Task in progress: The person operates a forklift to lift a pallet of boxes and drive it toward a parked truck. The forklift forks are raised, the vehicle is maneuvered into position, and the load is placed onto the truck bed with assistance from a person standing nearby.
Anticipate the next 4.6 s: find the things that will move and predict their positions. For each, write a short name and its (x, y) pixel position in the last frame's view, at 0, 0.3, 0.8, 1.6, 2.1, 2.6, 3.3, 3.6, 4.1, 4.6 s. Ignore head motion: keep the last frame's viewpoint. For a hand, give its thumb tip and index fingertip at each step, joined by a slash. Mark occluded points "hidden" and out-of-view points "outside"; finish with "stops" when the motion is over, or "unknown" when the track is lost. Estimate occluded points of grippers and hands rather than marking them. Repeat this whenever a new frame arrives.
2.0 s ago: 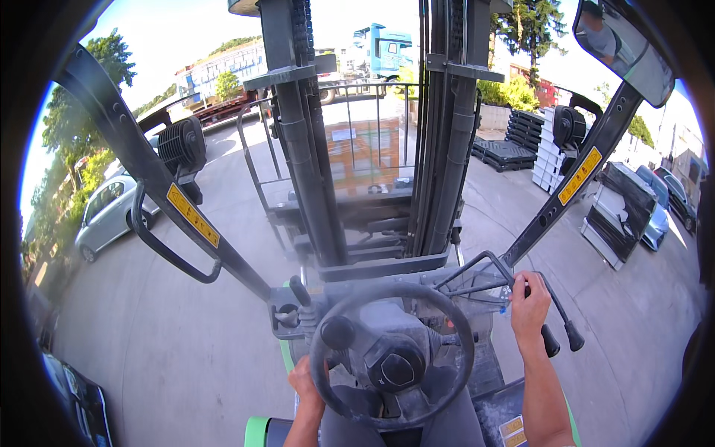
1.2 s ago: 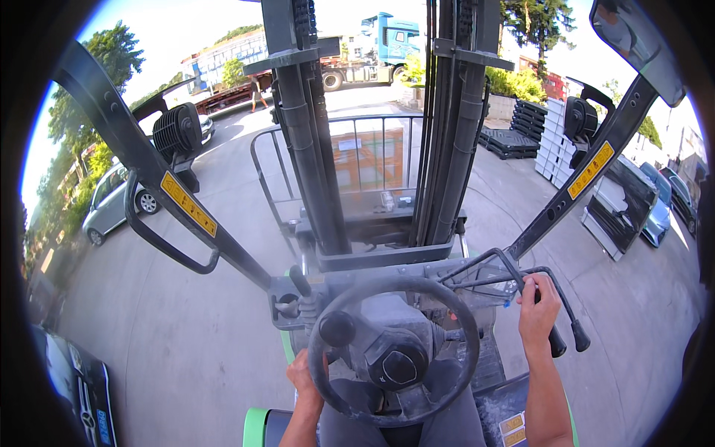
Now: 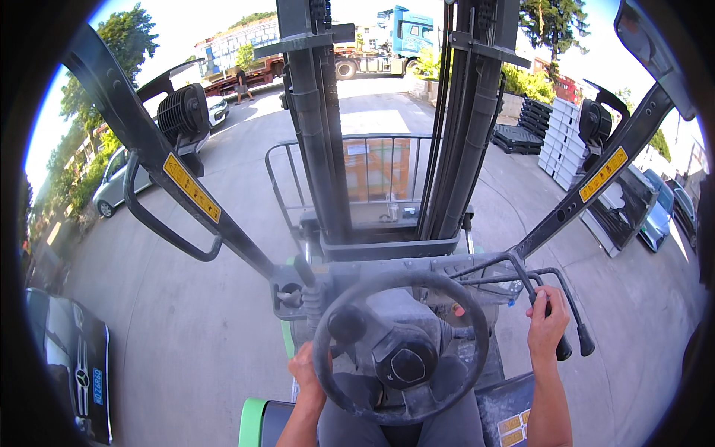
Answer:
black steering wheel: (401, 349) (401, 349) (401, 349) (429, 344) (472, 387) (544, 444) outside hidden hidden outside
black hydraulic control lever: (542, 304) (543, 305) (546, 334) hidden hidden (637, 259) stops
wooden pallet crate of boxes: (375, 163) (374, 166) (338, 170) (269, 220) (282, 241) (583, 228) (676, 333) hidden hidden hidden
left hand: (323, 348)/(323, 353) (323, 347)/(323, 352) (331, 336)/(330, 348) (356, 327)/(356, 342) (381, 364)/(379, 380) outside outside outside outside outside
right hand: (543, 292)/(539, 290) (542, 294)/(539, 292) (517, 347)/(525, 329) (396, 293)/(390, 276) (423, 360)/(422, 345) outside unknown

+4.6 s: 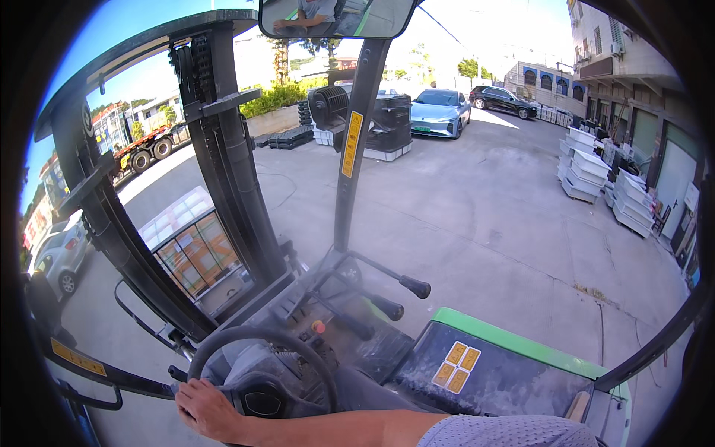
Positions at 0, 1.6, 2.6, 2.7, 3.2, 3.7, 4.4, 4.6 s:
black steering wheel: (263, 393) (300, 269) (295, 269) (298, 273) (296, 288) stops
black hydraulic control lever: (360, 329) (360, 329) (360, 329) (360, 329) (360, 329) (316, 185) (298, 172) (297, 174)
wooden pallet crate of boxes: (192, 246) (176, 245) (184, 229) (186, 232) (193, 215) (189, 217) (185, 217) (183, 219)
left hand: (344, 426)/(342, 429) (359, 310)/(360, 316) (355, 309)/(353, 313) (356, 309)/(354, 312) (265, 342)/(271, 336) (246, 324)/(261, 328) (239, 321)/(256, 328) (238, 321)/(255, 329)
right hand: (182, 408)/(185, 404) (265, 231)/(269, 227) (303, 217)/(306, 215) (324, 233)/(327, 230) (336, 214)/(334, 208) (322, 202)/(319, 198) (308, 189)/(305, 188) (308, 191)/(305, 189)

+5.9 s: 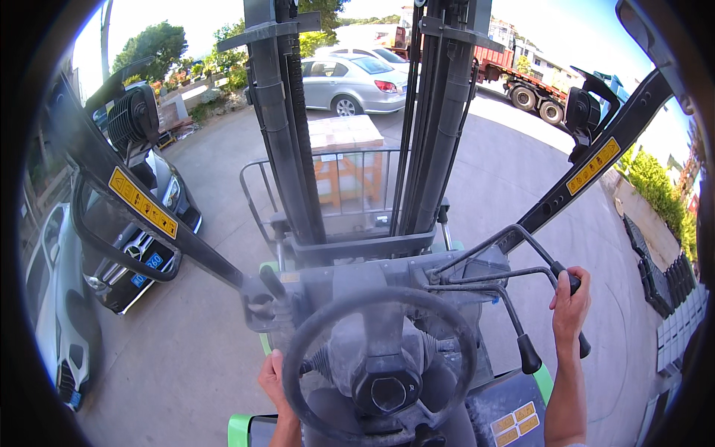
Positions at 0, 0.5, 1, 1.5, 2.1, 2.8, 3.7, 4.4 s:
black hydraulic control lever: (569, 280) (564, 308) (551, 346) stops
left hand: (272, 351)/(286, 371) (284, 353)/(287, 368) (280, 361)/(289, 374) (282, 356)/(293, 369) (283, 356)/(292, 369) (286, 362)/(291, 366) (290, 366)/(294, 368) (283, 365)/(287, 367)
right hand: (565, 272)/(567, 271) (558, 305)/(560, 304) outside/(396, 441) outside unknown

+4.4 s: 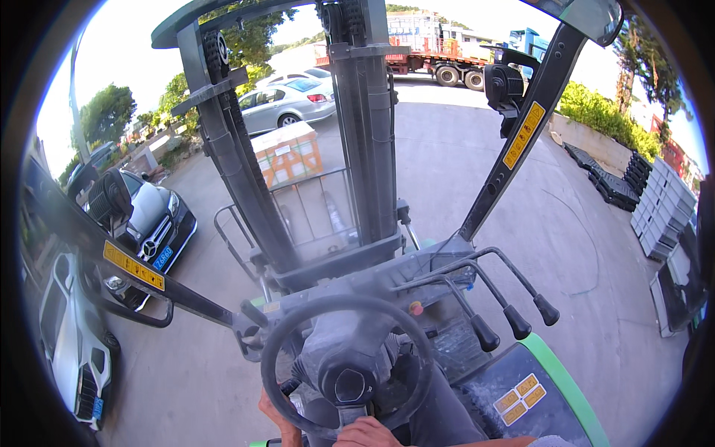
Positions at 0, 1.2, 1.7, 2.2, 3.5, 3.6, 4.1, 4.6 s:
black steering wheel: (347, 371) (316, 371) stops
black hydraulic control lever: (485, 333) (459, 397) (449, 402) (443, 407) (460, 444) (459, 446) outside outside
left hand: (273, 385)/(278, 386) (253, 374)/(262, 381) (254, 368)/(259, 371) (255, 368)/(260, 369) (264, 396)/(272, 400) (261, 398)/(270, 402) (253, 415)/(262, 420) (257, 427)/(267, 431)
right hand: outside/(340, 446) (448, 402)/(453, 391) (437, 405)/(443, 395) (435, 409)/(438, 399) (454, 446)/(458, 439) outside/(460, 439) outside outside

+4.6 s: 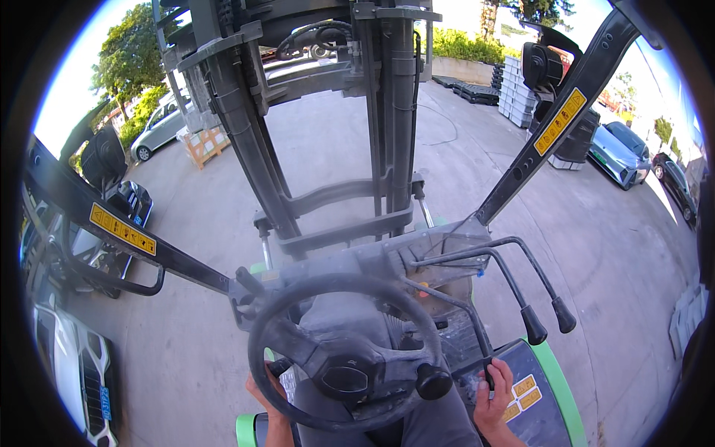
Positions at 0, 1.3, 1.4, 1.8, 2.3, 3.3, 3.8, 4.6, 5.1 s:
black steering wheel: (345, 356) (370, 369) (364, 375) (343, 371) (326, 359) (324, 356) (342, 364) (354, 351) (341, 361)
black hydraulic control lever: (493, 377) (508, 351) stops
left hand: (260, 362)/(270, 366) (254, 346)/(264, 362) (251, 348)/(264, 363) (249, 348)/(256, 352) (243, 333)/(251, 342) (243, 339)/(251, 346) (248, 341)/(255, 344) (250, 337)/(264, 348) (250, 348)/(257, 354)
right hand: (484, 382)/(489, 369) outside (263, 443)/(260, 436) (417, 410)/(421, 410) (365, 327)/(373, 328) outside (308, 307)/(312, 309) outside (248, 341)/(258, 339)

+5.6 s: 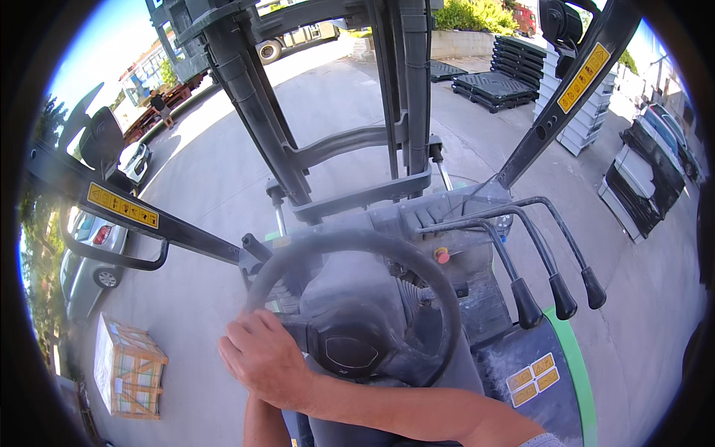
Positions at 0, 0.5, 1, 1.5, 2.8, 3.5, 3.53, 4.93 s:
black steering wheel: (353, 329) (366, 321) (374, 321) (360, 342) (360, 321) (361, 319) (362, 321) (396, 316)
black hydraulic control lever: (526, 304) (526, 304) (526, 304) (526, 304) (526, 304) (526, 304) (526, 304) (546, 301)
left hand: (254, 308)/(261, 316) (263, 301)/(272, 306) (256, 300)/(274, 313) (253, 309)/(267, 319) (253, 297)/(271, 313) (258, 304)/(272, 315) (258, 304)/(272, 315) (287, 299)/(294, 307)
right hand: (232, 348)/(236, 350) (425, 349)/(433, 351) (436, 318)/(443, 318) (332, 430)/(333, 424) (263, 396)/(265, 393) (265, 287)/(266, 278) (257, 305)/(256, 295) (551, 307)/(549, 288)

